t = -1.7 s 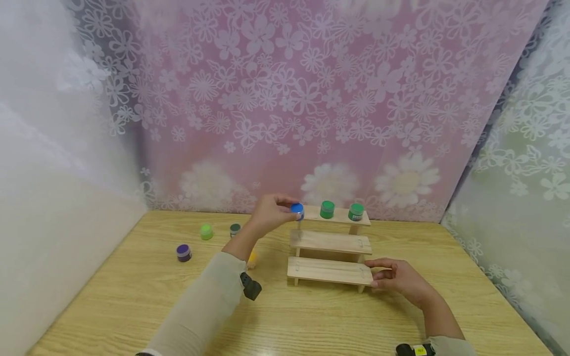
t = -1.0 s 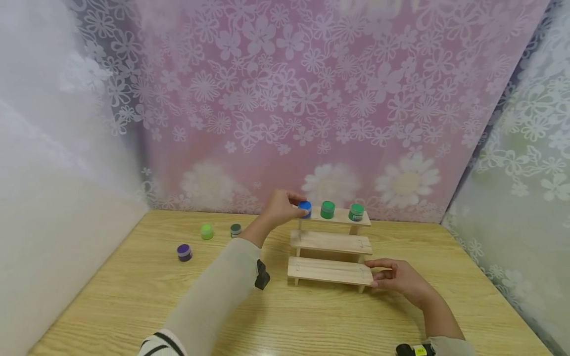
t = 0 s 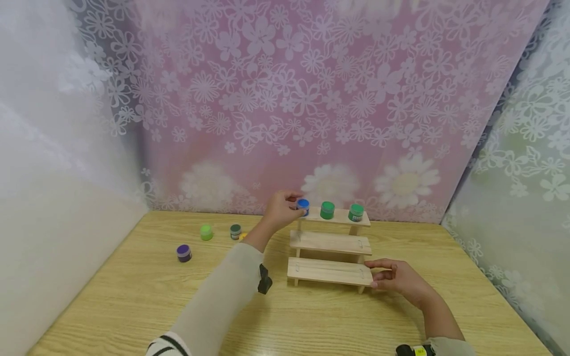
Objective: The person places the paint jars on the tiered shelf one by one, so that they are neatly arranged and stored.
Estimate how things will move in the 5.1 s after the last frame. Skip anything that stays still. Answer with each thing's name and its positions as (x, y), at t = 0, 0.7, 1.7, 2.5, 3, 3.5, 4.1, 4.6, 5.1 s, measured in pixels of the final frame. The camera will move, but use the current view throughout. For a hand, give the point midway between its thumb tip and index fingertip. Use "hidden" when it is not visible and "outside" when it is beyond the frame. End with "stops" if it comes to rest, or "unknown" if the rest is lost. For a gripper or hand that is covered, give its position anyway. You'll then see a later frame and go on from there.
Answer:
left hand: (311, 203) (301, 208) (289, 220) (270, 234) (262, 242) (261, 251) (260, 258) (260, 256) (263, 253)

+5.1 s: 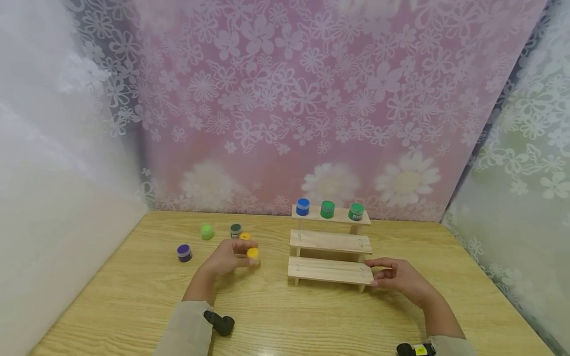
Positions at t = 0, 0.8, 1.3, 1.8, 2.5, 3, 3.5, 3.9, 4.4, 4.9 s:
yellow paint jar: (254, 256) (264, 252) (270, 249) (277, 249) (292, 254) (307, 253) (321, 250) (330, 248) (343, 244) (352, 239)
left hand: (263, 252) (274, 249) (280, 246) (287, 246) (301, 252) (316, 251) (330, 250) (340, 247) (353, 242) (361, 238)

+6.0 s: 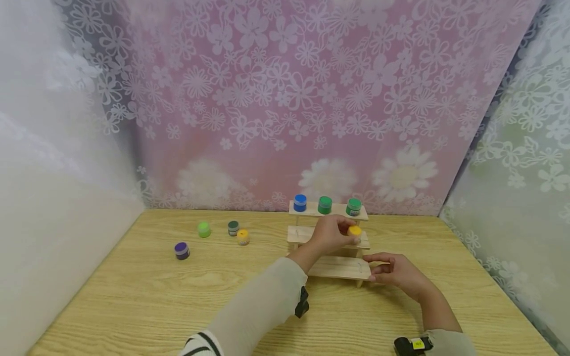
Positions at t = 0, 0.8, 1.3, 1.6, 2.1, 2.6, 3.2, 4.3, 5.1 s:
left hand: (364, 232) (355, 234) (344, 237) (336, 237) (317, 235) (299, 232) (269, 229) (218, 228) (195, 239)

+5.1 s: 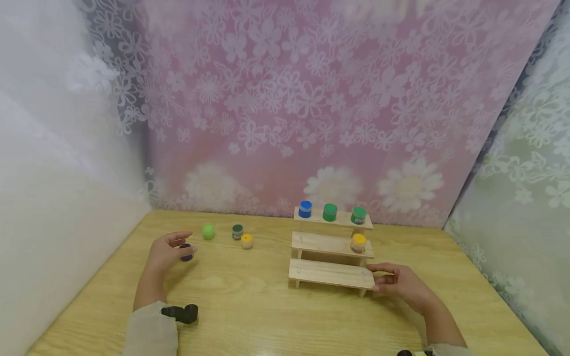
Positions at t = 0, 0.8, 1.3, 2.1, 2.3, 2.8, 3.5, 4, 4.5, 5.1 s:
purple paint jar: (186, 252) (189, 253) (200, 246) (218, 237) (221, 235) (225, 234) (235, 232) (246, 235) (259, 239) (276, 243)
left hand: (200, 240) (198, 249) (209, 241) (226, 234) (229, 232) (234, 231) (243, 230) (255, 232) (268, 237) (285, 240)

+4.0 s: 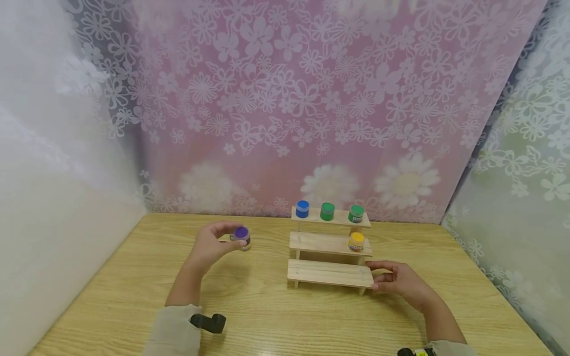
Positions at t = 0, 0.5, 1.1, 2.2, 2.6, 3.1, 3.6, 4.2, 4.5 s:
purple paint jar: (242, 236) (256, 240) (273, 244) (303, 248) (316, 244) (326, 239) stops
left hand: (252, 233) (265, 238) (282, 241) (312, 246) (326, 242) (336, 237) stops

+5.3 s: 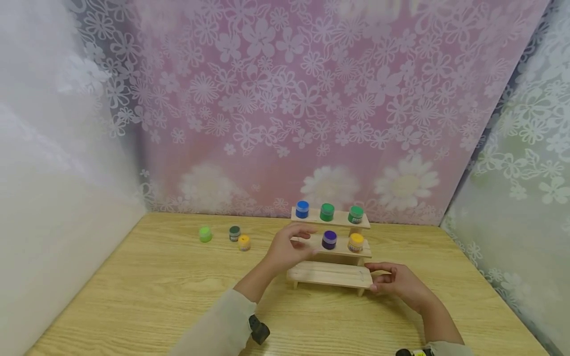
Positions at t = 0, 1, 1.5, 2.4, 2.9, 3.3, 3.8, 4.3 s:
left hand: (322, 240) (284, 237) (267, 233) (252, 235) (252, 237) (255, 241) (255, 246) (256, 247)

